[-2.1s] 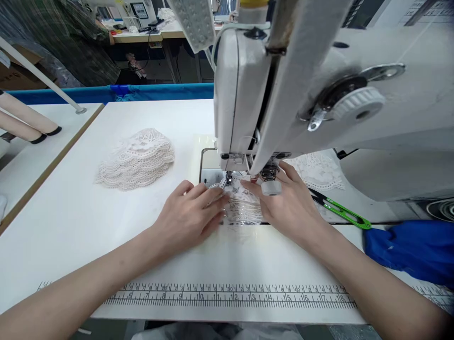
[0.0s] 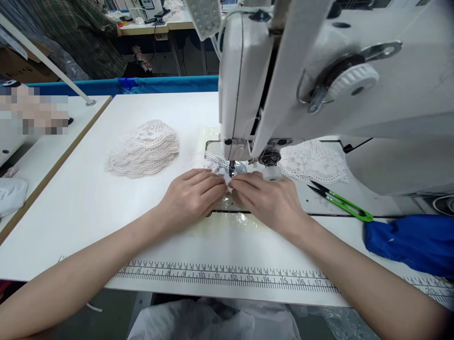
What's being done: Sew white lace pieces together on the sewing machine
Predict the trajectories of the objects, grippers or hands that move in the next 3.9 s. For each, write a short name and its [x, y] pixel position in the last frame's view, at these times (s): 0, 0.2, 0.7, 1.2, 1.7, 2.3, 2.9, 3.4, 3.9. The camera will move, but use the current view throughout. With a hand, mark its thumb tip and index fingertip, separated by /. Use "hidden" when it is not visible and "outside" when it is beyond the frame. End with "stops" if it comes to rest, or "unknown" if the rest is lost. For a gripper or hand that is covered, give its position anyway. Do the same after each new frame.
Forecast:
white lace piece: [224, 176] [224, 183] [229, 191] [222, 174] [221, 172] [220, 171] [219, 169] [219, 168] [218, 163]
left hand: [223, 193]/[229, 190] [225, 186]/[230, 173] [230, 185]/[232, 185] [221, 198]/[233, 187] [222, 197]/[233, 186] [222, 192]/[232, 181] [223, 190]/[233, 179] [224, 196]/[232, 185] [223, 193]/[231, 182]
right hand: [244, 182]/[235, 184] [241, 176]/[239, 179] [241, 184]/[238, 188] [239, 196]/[234, 191] [238, 196]/[233, 191] [238, 193]/[235, 185] [239, 191]/[236, 183] [239, 191]/[235, 185] [245, 187]/[234, 181]

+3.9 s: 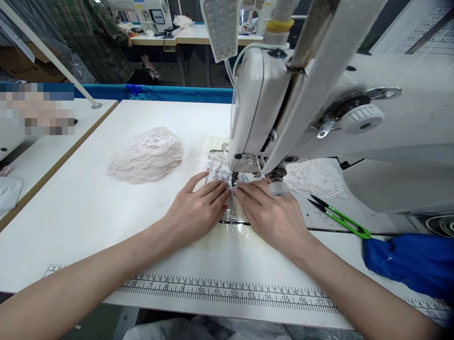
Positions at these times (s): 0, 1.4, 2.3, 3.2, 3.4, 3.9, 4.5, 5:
white lace piece: [226, 175] [181, 237] [124, 152] [142, 151] stops
white lace piece: [314, 178] [314, 178] [314, 178] [314, 178] [314, 178] [301, 172] [232, 244] [196, 237]
left hand: [226, 203]/[234, 192] [190, 195]/[196, 208] [121, 125]/[131, 134] [139, 146]/[149, 141] [186, 191]/[195, 187] [214, 206]/[221, 201] [224, 230]/[231, 224] [225, 224]/[221, 219]
right hand: [248, 198]/[236, 191] [212, 231]/[204, 193] [147, 138]/[156, 147] [224, 209]/[216, 212] [294, 193]/[285, 192] [300, 177]/[294, 183] [261, 242]/[254, 245] [353, 224]/[329, 213]

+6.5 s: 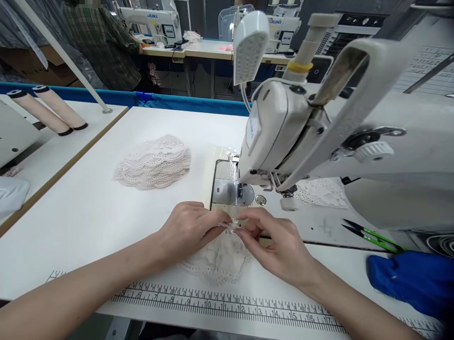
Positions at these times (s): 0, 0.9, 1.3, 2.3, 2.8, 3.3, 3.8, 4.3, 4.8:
white lace piece: [219, 252] [220, 258] [223, 254] [236, 251] [242, 238] [241, 226] [243, 227] [247, 239] [246, 236]
left hand: [224, 220]/[225, 222] [228, 225]/[228, 225] [230, 229]/[226, 231] [229, 227]/[236, 225] [237, 234]/[242, 220] [239, 227]/[244, 209] [242, 231]/[243, 212] [243, 240]/[245, 220] [243, 235]/[246, 217]
right hand: [243, 231]/[237, 221] [245, 231]/[236, 227] [249, 231]/[239, 235] [242, 213]/[244, 219] [279, 207]/[270, 203] [261, 215]/[248, 201] [259, 212]/[248, 203] [253, 210]/[252, 208] [253, 212]/[245, 198]

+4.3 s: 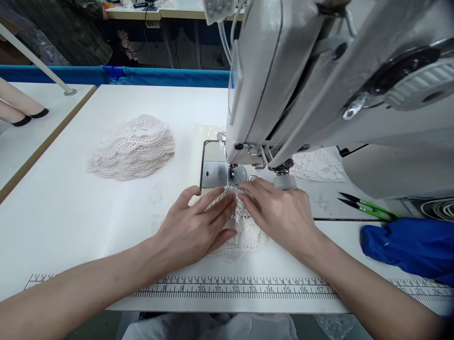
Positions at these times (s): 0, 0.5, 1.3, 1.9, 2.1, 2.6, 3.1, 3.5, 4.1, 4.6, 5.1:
white lace piece: [238, 224] [238, 221] [237, 220] [236, 223] [235, 222] [237, 217] [236, 214] [235, 210] stops
left hand: [234, 225]/[236, 203] [235, 219]/[238, 200] [234, 217]/[238, 198] [231, 219]/[237, 200] [231, 218]/[236, 201] [232, 216]/[236, 197] [233, 214]/[235, 192] [231, 208]/[235, 188] stops
right hand: [245, 192]/[244, 190] [245, 194]/[236, 180] [241, 191]/[237, 186] [240, 190]/[236, 189] [239, 188]/[238, 191] [239, 181]/[239, 183] [252, 194]/[236, 184] [252, 191]/[239, 179] [255, 191]/[239, 179] stops

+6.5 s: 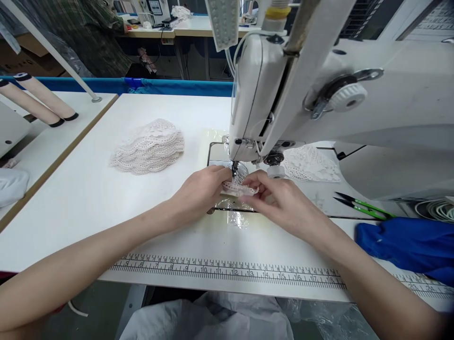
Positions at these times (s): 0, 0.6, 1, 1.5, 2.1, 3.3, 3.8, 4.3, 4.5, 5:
white lace piece: [238, 186] [237, 183] [234, 186] [234, 183] [231, 176] [228, 168] [226, 162] [226, 159] [225, 158] [233, 189]
left hand: [217, 180]/[227, 190] [235, 189]/[220, 202] [228, 201]/[238, 195] [229, 196]/[238, 189] [227, 190]/[238, 182] [227, 193]/[235, 184] [228, 188]/[236, 178] [229, 186]/[234, 175] [229, 186]/[234, 173] [226, 185]/[225, 180]
right hand: [246, 193]/[243, 190] [249, 186]/[240, 185] [251, 193]/[242, 200] [251, 190]/[242, 194] [247, 185]/[239, 185] [241, 188]/[239, 183] [242, 185]/[240, 178] [240, 185]/[240, 174] [240, 184]/[239, 174] [256, 184]/[241, 182]

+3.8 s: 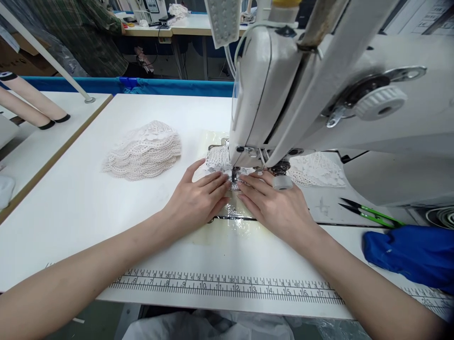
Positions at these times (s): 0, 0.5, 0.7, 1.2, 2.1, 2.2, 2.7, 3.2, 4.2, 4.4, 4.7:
white lace piece: [226, 167] [225, 164] [225, 163] [233, 197] [241, 203] [241, 203] [242, 204] [237, 193] stops
left hand: [228, 195]/[236, 185] [229, 193]/[235, 181] [230, 193]/[234, 179] [226, 193]/[225, 187] [239, 210]/[239, 190] [240, 210]/[239, 190] [242, 211]/[240, 189] [231, 220]/[232, 209] [227, 208]/[238, 197] [227, 205]/[238, 194] [228, 205]/[236, 193]
right hand: [243, 193]/[241, 184] [241, 192]/[240, 180] [241, 191]/[240, 180] [259, 192]/[242, 190] [254, 188]/[244, 178] [254, 188]/[244, 177] [253, 189]/[244, 175] [247, 207]/[240, 199] [256, 205]/[239, 206] [255, 204]/[240, 203] [255, 203]/[241, 201]

